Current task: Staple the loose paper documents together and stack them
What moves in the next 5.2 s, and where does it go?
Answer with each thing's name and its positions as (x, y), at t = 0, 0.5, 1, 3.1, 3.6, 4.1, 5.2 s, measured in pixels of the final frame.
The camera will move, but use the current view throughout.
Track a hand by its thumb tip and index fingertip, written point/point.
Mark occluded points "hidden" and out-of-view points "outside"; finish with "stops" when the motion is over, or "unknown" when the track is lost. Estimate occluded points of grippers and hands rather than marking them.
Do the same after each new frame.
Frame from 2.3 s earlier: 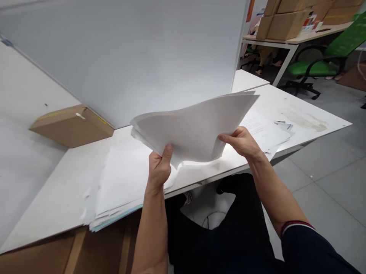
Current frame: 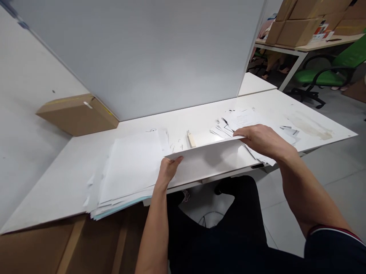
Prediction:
blank white paper sheets: (206, 160) (220, 155) (232, 169) (196, 160) (165, 164) (137, 168) (137, 168)
Chinese text document with black edge smudges: (249, 119) (249, 119) (249, 119) (249, 119) (249, 119) (249, 119) (252, 127)
left hand: (183, 158)/(182, 159) (177, 150)/(176, 151) (192, 145)/(190, 147) unknown

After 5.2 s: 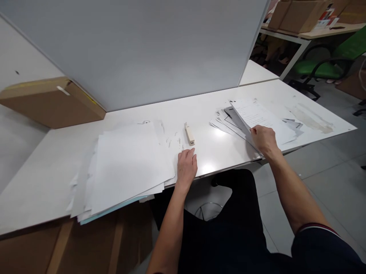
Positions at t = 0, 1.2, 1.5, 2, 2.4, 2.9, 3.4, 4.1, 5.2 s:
Chinese text document with black edge smudges: (260, 119) (234, 140) (233, 142) (236, 139) (239, 126) (234, 106) (213, 119) (213, 134) (232, 177)
left hand: (195, 156)/(196, 149) (216, 155)/(217, 148) (218, 157)/(218, 156) (219, 158)/(219, 155) (208, 146)/(207, 142) (187, 134)/(189, 142) (186, 139)/(187, 140) (187, 152)/(163, 142) (205, 171)/(206, 176)
right hand: (252, 129)/(252, 133) (224, 150)/(228, 156) (243, 131)/(251, 125) (244, 130)/(245, 131) (263, 127)/(267, 134) (256, 123)/(249, 119) (232, 135)/(229, 129) (257, 120)/(251, 127) (251, 172)/(243, 171)

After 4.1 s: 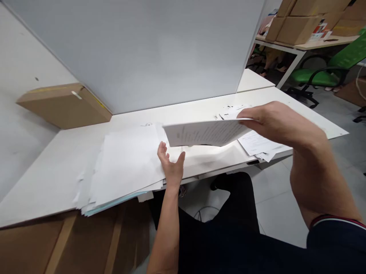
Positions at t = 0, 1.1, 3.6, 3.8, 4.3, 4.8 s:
Chinese text document with black edge smudges: (206, 133) (225, 174) (130, 160) (137, 157) stops
printed form sheets: (260, 142) (260, 142) (260, 142) (260, 142) (255, 126) (256, 123)
left hand: (184, 151)/(163, 142) (201, 169)/(202, 175) (187, 150)/(188, 140) (189, 149)/(189, 142) (188, 149)/(186, 140) (191, 150)/(192, 143)
right hand: (245, 121)/(240, 128) (244, 171)/(237, 171) (145, 151)/(148, 150) (174, 145)/(173, 141) (248, 143)/(249, 148) (250, 137)/(253, 139)

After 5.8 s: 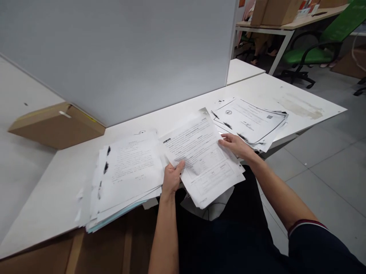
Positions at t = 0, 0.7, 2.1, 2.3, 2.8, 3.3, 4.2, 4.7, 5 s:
printed form sheets: (201, 158) (202, 157) (186, 127) (185, 123) (176, 125) (200, 148) (217, 153) (227, 175) (232, 169)
left hand: (184, 161)/(183, 153) (177, 157)/(176, 158) (166, 145)/(165, 139) (163, 146)/(157, 136) (161, 148)/(158, 140) (177, 160)/(177, 155) (170, 156)/(175, 151) (198, 165)/(197, 160) (182, 157)/(173, 147)
right hand: (219, 141)/(219, 138) (230, 142)/(228, 145) (213, 142)/(209, 135) (214, 144)/(210, 139) (211, 155)/(214, 160) (239, 148)/(244, 154) (236, 169)/(238, 176) (243, 195)/(239, 194) (244, 194)/(243, 201)

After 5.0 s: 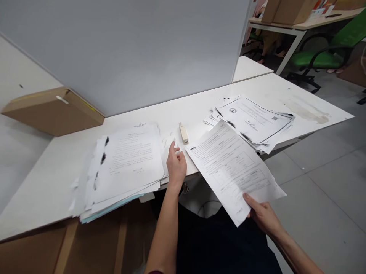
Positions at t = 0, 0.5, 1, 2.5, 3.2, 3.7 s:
printed form sheets: (233, 169) (228, 163) (230, 163) (122, 157) (132, 156) (132, 156)
left hand: (182, 153)/(174, 142) (181, 149)/(182, 137) (181, 149)/(183, 137) (180, 149)/(177, 138) (185, 151)/(186, 140) (185, 150)/(188, 140)
right hand: (244, 195)/(242, 201) (238, 189)/(236, 190) (238, 189)/(236, 190) (131, 171)/(132, 175) (201, 150)/(199, 149) (257, 138)/(255, 143)

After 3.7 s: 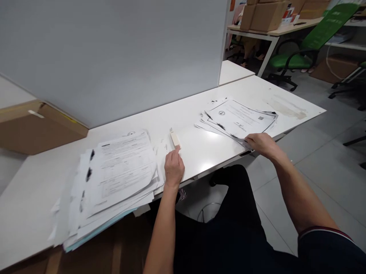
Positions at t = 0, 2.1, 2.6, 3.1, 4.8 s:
certificate with round seal and QR code: (240, 119) (208, 155) (199, 158) hidden hidden
certificate sheets with black border: hidden (244, 119) (226, 134) (209, 152) (178, 123)
left hand: (178, 156)/(180, 146) (195, 153)/(196, 152) (191, 149)/(195, 151) (190, 148)/(195, 151) (159, 146)/(159, 147)
right hand: (247, 138)/(246, 142) (251, 139)/(249, 140) (225, 158)/(219, 159) (205, 184)/(201, 185) (209, 142)/(206, 141)

